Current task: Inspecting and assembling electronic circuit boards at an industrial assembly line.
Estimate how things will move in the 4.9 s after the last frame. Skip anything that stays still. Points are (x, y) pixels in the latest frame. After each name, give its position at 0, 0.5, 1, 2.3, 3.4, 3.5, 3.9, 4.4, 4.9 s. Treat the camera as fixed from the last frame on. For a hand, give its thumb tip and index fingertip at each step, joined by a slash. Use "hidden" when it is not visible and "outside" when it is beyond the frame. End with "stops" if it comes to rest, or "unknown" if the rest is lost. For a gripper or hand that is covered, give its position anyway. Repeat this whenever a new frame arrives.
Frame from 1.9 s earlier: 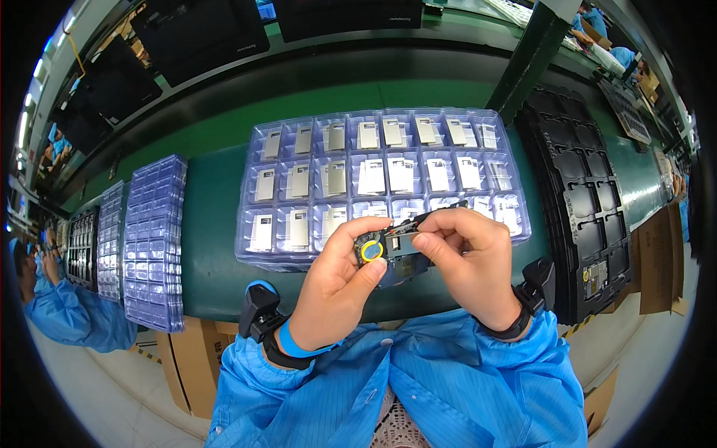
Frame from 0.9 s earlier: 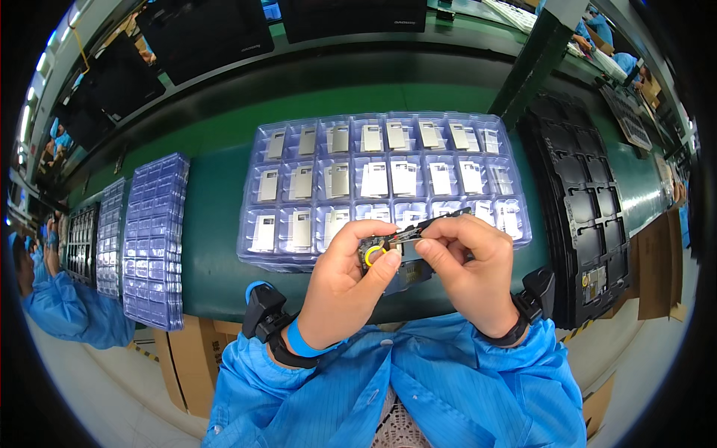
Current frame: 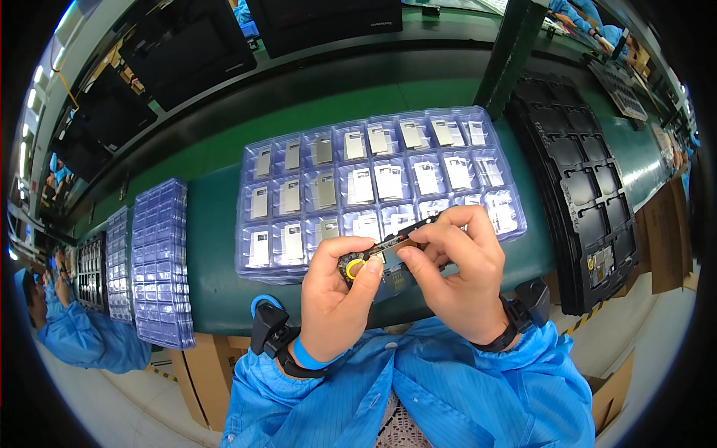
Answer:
circuit board with yellow ring: (398, 251) (408, 257) (408, 257) (393, 232) (399, 243) stops
small metal shield cover: (393, 254) (402, 260) (402, 259) (388, 237) (391, 244) stops
left hand: (377, 266)/(370, 243) (380, 268)/(369, 245) (381, 267)/(371, 245) (371, 257)/(356, 237) (369, 253)/(360, 235) (369, 253)/(360, 235) (373, 260)/(361, 237) stops
right hand: (410, 251)/(419, 237) (431, 233)/(435, 207) (420, 243)/(424, 234) (415, 255)/(416, 226) (423, 266)/(417, 233) (424, 266)/(417, 232) (426, 264)/(419, 236) (423, 267)/(418, 235) (422, 273)/(420, 237)

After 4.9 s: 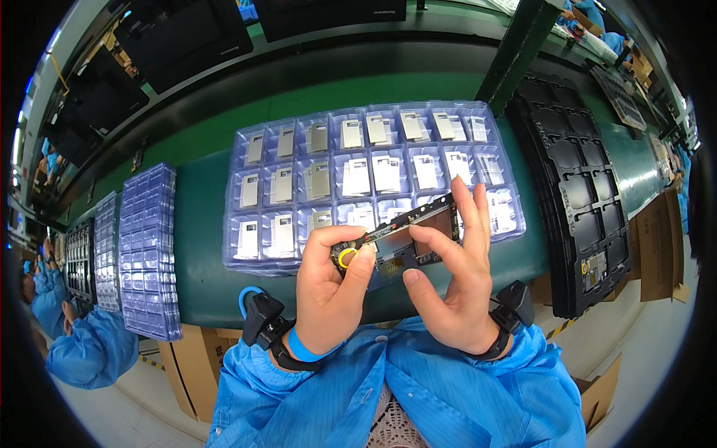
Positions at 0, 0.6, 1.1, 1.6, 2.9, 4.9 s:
circuit board with yellow ring: (398, 240) (397, 239) (394, 240) (398, 257) (400, 256) (577, 227)
small metal shield cover: (391, 242) (392, 243) (389, 244) (394, 258) (393, 253) (575, 222)
left hand: (369, 254)/(357, 232) (369, 255)/(358, 233) (370, 257)/(358, 235) (371, 266)/(363, 243) (378, 254)/(370, 233) (168, 190)/(164, 176)
right hand: (418, 271)/(417, 233) (415, 268)/(420, 235) (414, 269)/(418, 236) (418, 248)/(424, 222) (413, 247)/(422, 230) (586, 225)/(595, 217)

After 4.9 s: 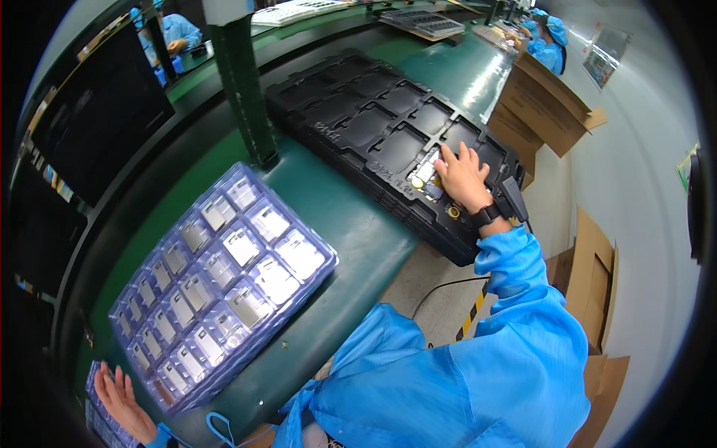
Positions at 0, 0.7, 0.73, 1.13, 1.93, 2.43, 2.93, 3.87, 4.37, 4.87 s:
circuit board with yellow ring: (87, 330) (93, 317) (93, 317) (95, 305) (84, 320) (152, 343) (178, 339) (196, 364) stops
small metal shield cover: hidden hidden hidden hidden hidden hidden (245, 243) (212, 346) stops
left hand: (105, 378)/(98, 369) (108, 306)/(100, 308) (107, 306)/(99, 308) (105, 312)/(96, 318) (86, 354)/(84, 337) (147, 372)/(140, 355) (179, 359)/(166, 339) (213, 369)/(196, 338) stops
right hand: (438, 166)/(444, 151) (391, 221)/(389, 205) (392, 221)/(389, 208) (410, 225)/(405, 211) (358, 217)/(352, 204) (291, 274)/(285, 247) (252, 247)/(255, 231) (216, 334)/(213, 330) (217, 332)/(214, 326) (217, 330)/(214, 324)

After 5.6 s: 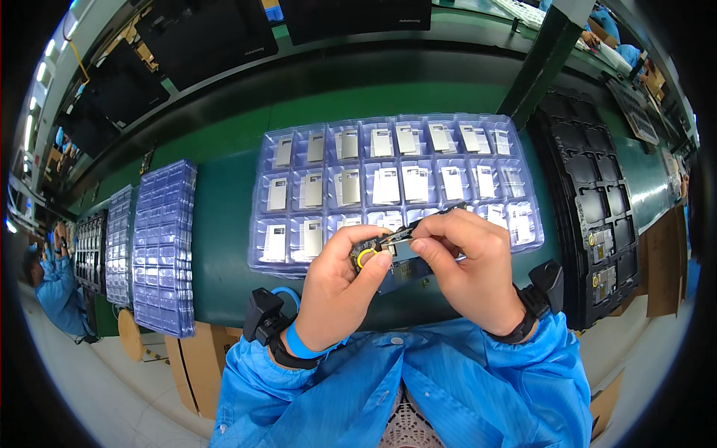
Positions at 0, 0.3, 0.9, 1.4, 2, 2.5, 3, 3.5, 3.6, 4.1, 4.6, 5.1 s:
circuit board with yellow ring: (406, 246) (408, 248) (406, 251) (414, 247) (418, 252) (418, 247) (426, 239) (614, 192) (601, 202) (582, 203) (593, 205) (593, 205)
small metal shield cover: (404, 246) (407, 248) (401, 255) (406, 251) (409, 256) (412, 243) (418, 235) (604, 189) (598, 194) (578, 196) hidden hidden
left hand: (387, 260)/(384, 234) (390, 264)/(386, 234) (387, 261)/(385, 237) (385, 256)/(379, 233) (388, 262)/(383, 241) (398, 255)/(387, 226) (401, 249)/(392, 225) (267, 192)/(254, 172) (272, 193)/(260, 174) (270, 201)/(262, 180) (199, 188)/(194, 163) (221, 169)/(218, 164)
right hand: (422, 239)/(424, 233) (423, 240)/(425, 233) (424, 248)/(432, 228) (432, 247)/(451, 209) (431, 249)/(449, 221) (438, 244)/(454, 209) (479, 234)/(477, 210) (636, 187)/(634, 182) (624, 194)/(623, 190) (597, 199)/(601, 193) (581, 206)/(593, 185) (554, 244)/(549, 219)

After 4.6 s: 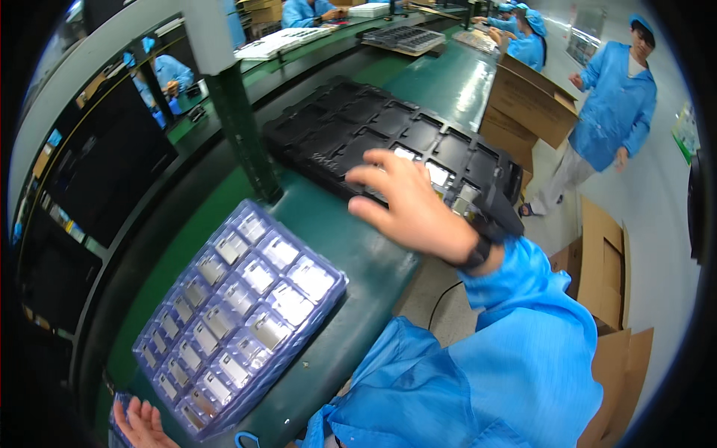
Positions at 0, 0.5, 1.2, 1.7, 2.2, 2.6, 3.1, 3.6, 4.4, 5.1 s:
circuit board with yellow ring: (107, 381) (107, 381) (114, 356) (98, 352) (75, 310) (133, 381) (180, 388) (181, 367) (238, 384) (237, 382)
small metal shield cover: hidden hidden hidden hidden hidden (220, 321) (220, 321) (217, 321) (227, 378) (230, 379)
left hand: (133, 412)/(119, 396) (141, 381)/(137, 378) (120, 354)/(114, 361) (111, 354)/(104, 356) (83, 349)/(77, 342) (140, 419)/(134, 402) (172, 424)/(163, 402) (180, 401)/(169, 386) (234, 395)/(222, 370) (234, 393)/(224, 368)
right hand: (362, 207)/(360, 177) (379, 247)/(362, 228) (394, 225)/(369, 226) (397, 228)/(381, 226) (402, 207)/(388, 203) (258, 289)/(256, 282) (229, 317)/(227, 296) (231, 324)/(218, 299) (239, 363)/(233, 355) (238, 361)/(237, 355)

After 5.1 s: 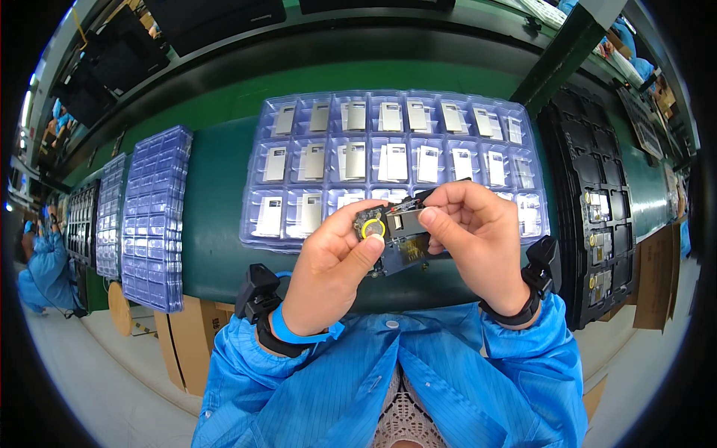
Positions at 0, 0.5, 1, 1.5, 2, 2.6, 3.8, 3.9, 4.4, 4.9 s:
circuit board with yellow ring: (406, 232) (408, 231) (408, 223) (410, 223) (411, 227) (415, 229) (440, 213) (486, 210) (582, 170) (577, 166)
small metal shield cover: (408, 223) (410, 222) (407, 222) (407, 230) (407, 233) (412, 234) (440, 206) (490, 208) (582, 160) (580, 159)
left hand: (382, 238)/(389, 204) (383, 238)/(387, 204) (388, 235)/(384, 209) (386, 238)/(378, 217) (382, 237)/(376, 214) (382, 243)/(372, 219) (395, 214)/(392, 186) (395, 218)/(385, 176) (289, 197)/(279, 168) (236, 214)/(228, 189)
right hand: (425, 213)/(426, 207) (427, 212)/(426, 208) (420, 219)/(425, 211) (422, 227)/(430, 209) (428, 227)/(441, 208) (424, 232)/(444, 198) (482, 217)/(487, 181) (529, 208)/(526, 181) (605, 169)/(603, 167) (589, 165)/(599, 169)

